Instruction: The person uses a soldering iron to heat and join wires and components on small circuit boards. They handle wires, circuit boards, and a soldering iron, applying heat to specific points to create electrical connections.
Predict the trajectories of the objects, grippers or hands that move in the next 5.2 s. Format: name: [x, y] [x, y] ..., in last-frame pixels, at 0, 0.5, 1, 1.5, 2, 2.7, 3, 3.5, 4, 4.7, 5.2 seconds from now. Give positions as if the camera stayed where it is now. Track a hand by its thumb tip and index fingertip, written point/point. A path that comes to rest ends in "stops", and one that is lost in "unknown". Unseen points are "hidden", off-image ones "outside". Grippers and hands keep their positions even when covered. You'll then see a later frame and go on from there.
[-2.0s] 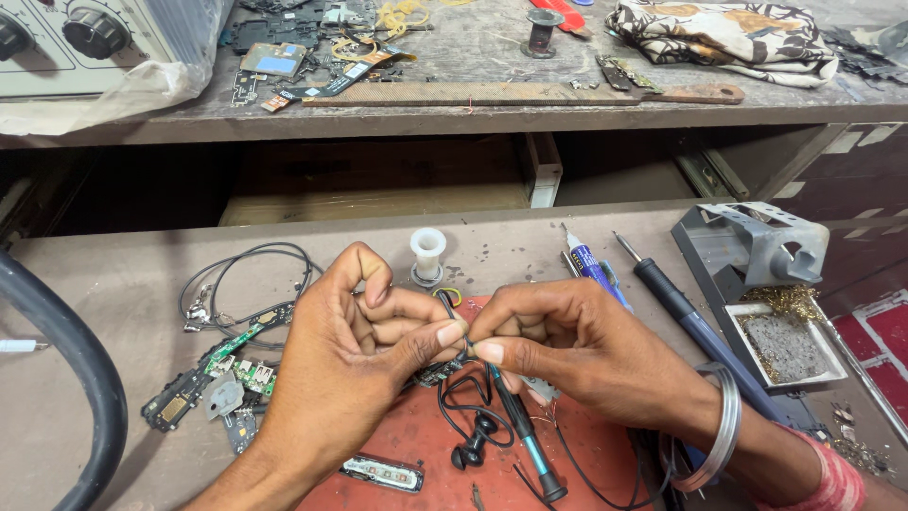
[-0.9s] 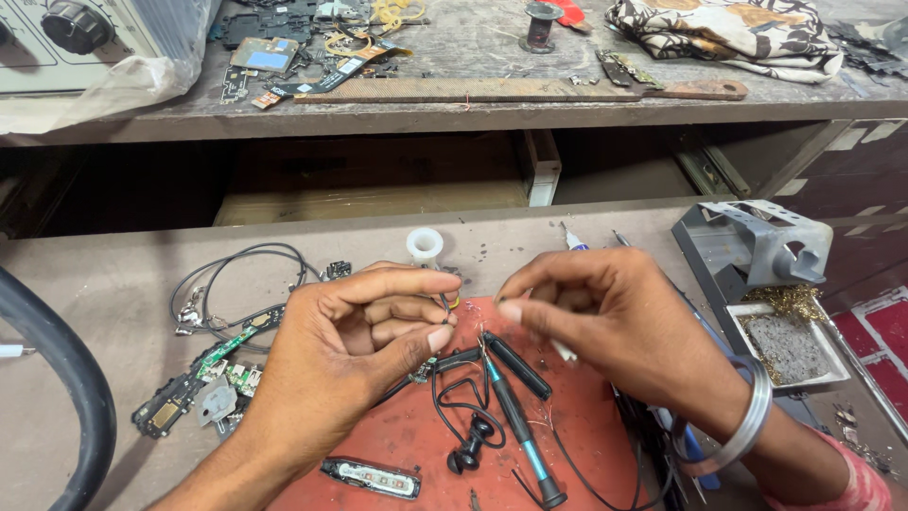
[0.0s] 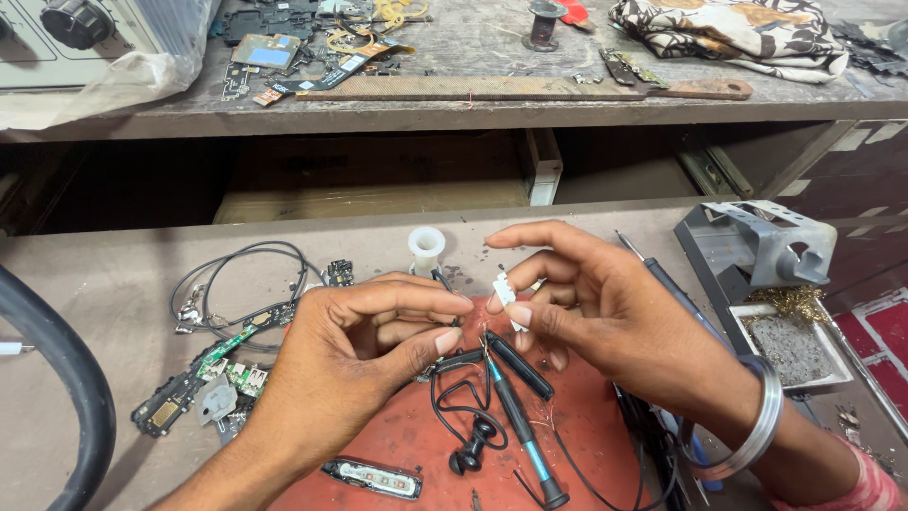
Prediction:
razor blade: [508, 301] [502, 282] [491, 293] [477, 310] [475, 307] [488, 286] [506, 270] [494, 285] hidden hidden hidden
narrow earphone circuit board: [427, 369] [430, 361] [429, 366] [430, 369] [429, 370] [430, 371] [431, 353] [420, 366] [407, 348] [388, 353] [375, 361]
black neckband with yellow tape: [454, 362] [454, 362] [454, 362] [454, 362] [454, 362] [454, 362] [454, 362] [454, 362] [454, 362] [454, 362] [398, 382]
left hand: [447, 339]/[467, 311] [444, 332]/[463, 308] [445, 333]/[465, 295] [450, 338]/[466, 292] [450, 341]/[469, 291] [444, 346]/[469, 288] [421, 332]/[459, 279] [436, 329]/[448, 267] [399, 303]/[421, 263] [381, 287]/[402, 265] [368, 281]/[388, 260]
right hand: [512, 306]/[485, 245] [521, 306]/[501, 276] [512, 317]/[497, 294] [498, 332]/[499, 313] [495, 330]/[500, 312] [516, 312]/[513, 275] [545, 301]/[522, 290] [529, 320]/[496, 312] [507, 336]/[501, 322] [501, 348]/[509, 341] [500, 325]/[534, 348]

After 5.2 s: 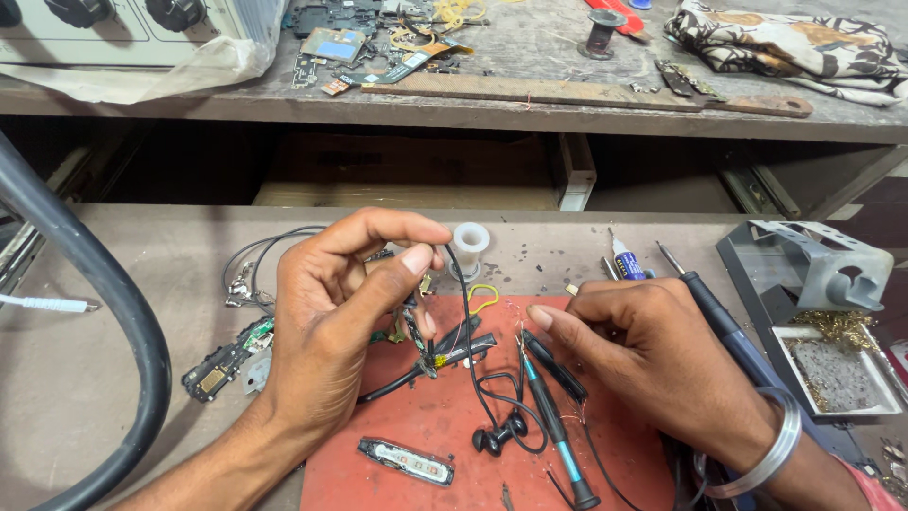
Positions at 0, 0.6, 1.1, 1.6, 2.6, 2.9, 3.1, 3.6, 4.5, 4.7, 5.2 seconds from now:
black earbud with thin wire: [498, 433] [491, 419] [489, 419] [482, 421] [502, 441] [500, 414] stops
narrow earphone circuit board: [420, 338] [415, 333] [415, 334] [413, 336] [408, 343] [408, 348] [414, 362] [419, 404] [448, 439] stops
black neckband with yellow tape: [440, 361] [437, 355] [437, 356] [437, 360] [429, 360] [426, 365] [428, 374] [439, 374] [457, 374] [448, 378] [436, 357]
left hand: [419, 260]/[438, 242] [409, 251]/[429, 232] [410, 253]/[430, 236] [410, 257]/[433, 242] [408, 264]/[434, 249] [417, 274]/[443, 264] [421, 289]/[447, 284] [424, 375]/[427, 395] [426, 376]/[447, 345] [429, 404]/[451, 353] [420, 376]/[447, 339]
right hand: [539, 316]/[569, 342] [534, 350]/[582, 373] [531, 440]/[520, 407] [521, 446]/[522, 417] [522, 500]/[533, 437] [518, 396]/[539, 378] [533, 343]/[538, 328] [534, 361]/[511, 336] [530, 383]/[545, 370] [565, 307]/[557, 298] [584, 278]/[572, 257]

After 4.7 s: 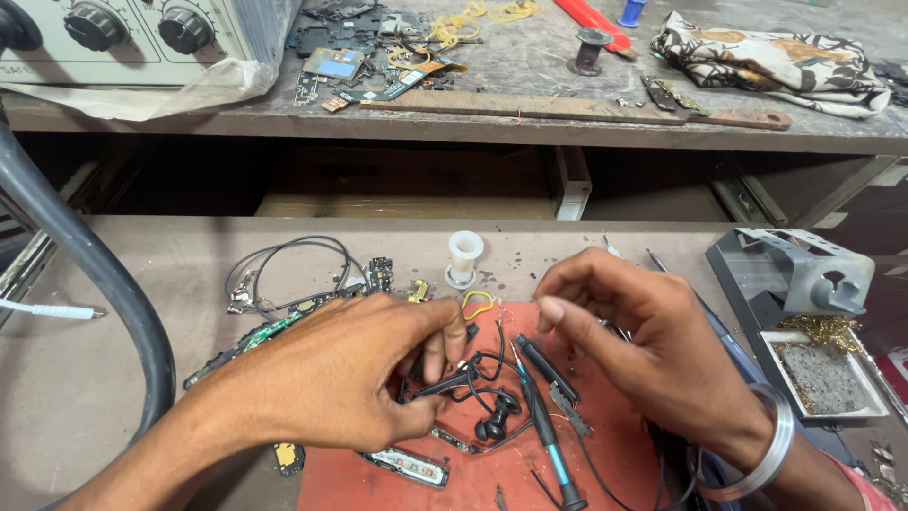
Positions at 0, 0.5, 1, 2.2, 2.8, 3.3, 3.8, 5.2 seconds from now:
black neckband with yellow tape: [443, 385] [430, 367] [439, 338] [451, 338] [448, 338] [447, 332] [449, 341] [417, 352]
left hand: [424, 409]/[445, 360] [415, 382]/[441, 346] [445, 356]/[454, 331] [443, 359]/[455, 335] [440, 361]/[454, 337] [432, 354]/[457, 322] [439, 360]/[469, 326] [438, 327]/[459, 328]
right hand: [553, 314]/[546, 306] [571, 286]/[559, 267] [602, 250]/[592, 228] [605, 327]/[590, 302] [611, 307]/[593, 292] [603, 278]/[602, 259] [608, 260]/[598, 252] [503, 360]/[494, 344]

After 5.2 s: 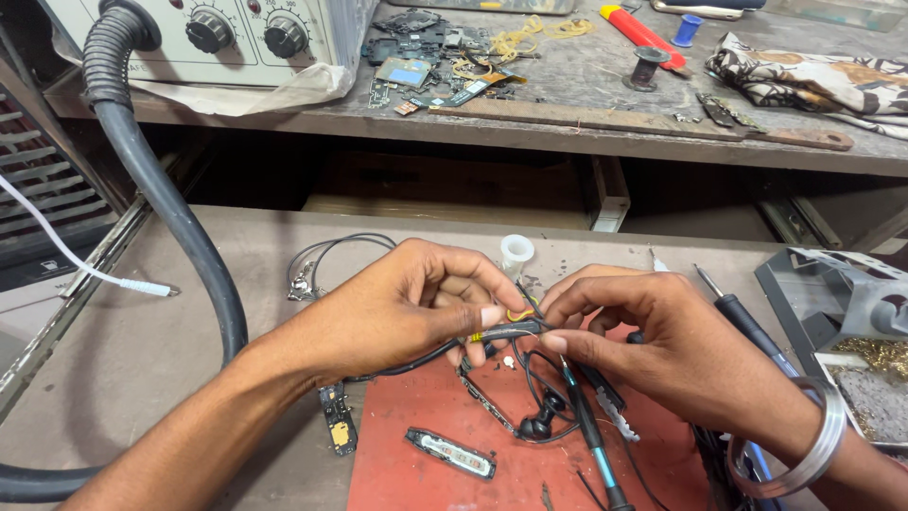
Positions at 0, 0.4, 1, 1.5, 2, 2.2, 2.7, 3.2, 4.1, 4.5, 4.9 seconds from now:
black neckband with yellow tape: [478, 336] [453, 311] [424, 371] [434, 385] [439, 386] [446, 394] stops
left hand: [500, 314]/[518, 317] [491, 270]/[497, 295] [503, 297]/[474, 349] [507, 310]/[477, 357] [507, 311]/[478, 356] [495, 277]/[469, 328] [470, 282]/[465, 283] [449, 201]/[408, 271] [389, 253]/[403, 239] [391, 256]/[394, 238] [396, 231]/[412, 226]
right hand: [555, 353]/[546, 339] [563, 333]/[566, 336] [576, 323]/[592, 344] [572, 332]/[590, 337] [571, 331]/[579, 321] [571, 329]/[580, 327] [599, 278]/[582, 278] [614, 272]/[604, 260] [610, 290]/[606, 273] [610, 292]/[605, 275] [613, 293]/[601, 281]

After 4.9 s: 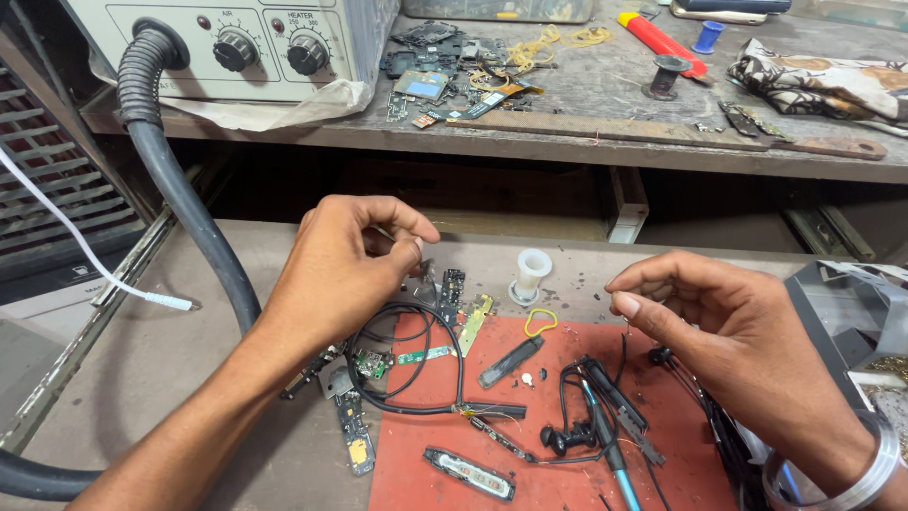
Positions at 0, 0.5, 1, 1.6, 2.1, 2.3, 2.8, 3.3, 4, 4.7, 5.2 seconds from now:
black phone circuit board: hidden [499, 315] [564, 347] [553, 348] [550, 341] [549, 338] [552, 334] [554, 329] [551, 331] stops
left hand: [410, 246]/[426, 241] [465, 301]/[497, 289] [536, 349]/[548, 333] [533, 331]/[549, 323] [533, 342]/[551, 307] [532, 339]/[553, 293] [534, 338]/[552, 311] [541, 347]/[561, 313] [539, 351]/[560, 312] [540, 352]/[561, 309] [543, 356]/[555, 317]
right hand: [628, 308]/[616, 296] [603, 348]/[597, 313] [578, 391]/[570, 330] [591, 341]/[572, 301] [601, 330]/[573, 301] [604, 339]/[578, 307] [598, 338]/[579, 305] [594, 346]/[574, 310] [589, 347]/[574, 313] [589, 353]/[575, 320] [589, 346]/[570, 309]

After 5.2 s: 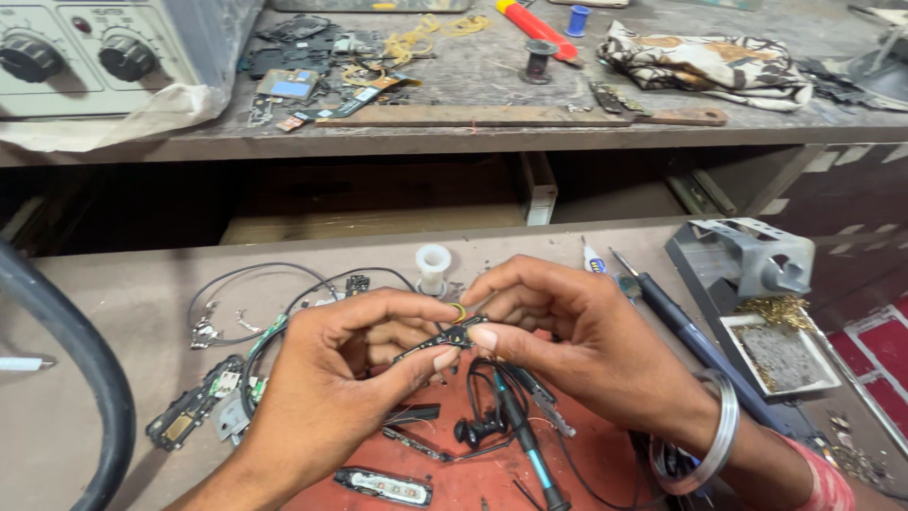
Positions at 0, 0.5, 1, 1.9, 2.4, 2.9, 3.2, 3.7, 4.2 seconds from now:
blue and black soldering iron: [695, 336] [695, 336] [675, 320] [720, 312] [794, 240] [774, 195] [784, 189] [805, 182] [743, 201]
black phone circuit board: [445, 338] [451, 341] [447, 341] [446, 338] [442, 335] [445, 335] [444, 335] [434, 336] [430, 321]
left hand: [444, 360]/[453, 318] [443, 362]/[452, 319] [441, 361]/[454, 317] [438, 360]/[451, 312] [437, 360]/[450, 313] [437, 359]/[450, 313] [438, 360]/[451, 314] [432, 360]/[442, 315] [424, 350]/[432, 306]
right hand: [484, 343]/[465, 308] [620, 270]/[627, 246] [673, 326]/[698, 305] [691, 321]/[730, 299] [774, 266]/[789, 225] [801, 202]/[772, 185] [775, 207]/[806, 194] [796, 172]/[785, 160] [706, 188]/[687, 216]

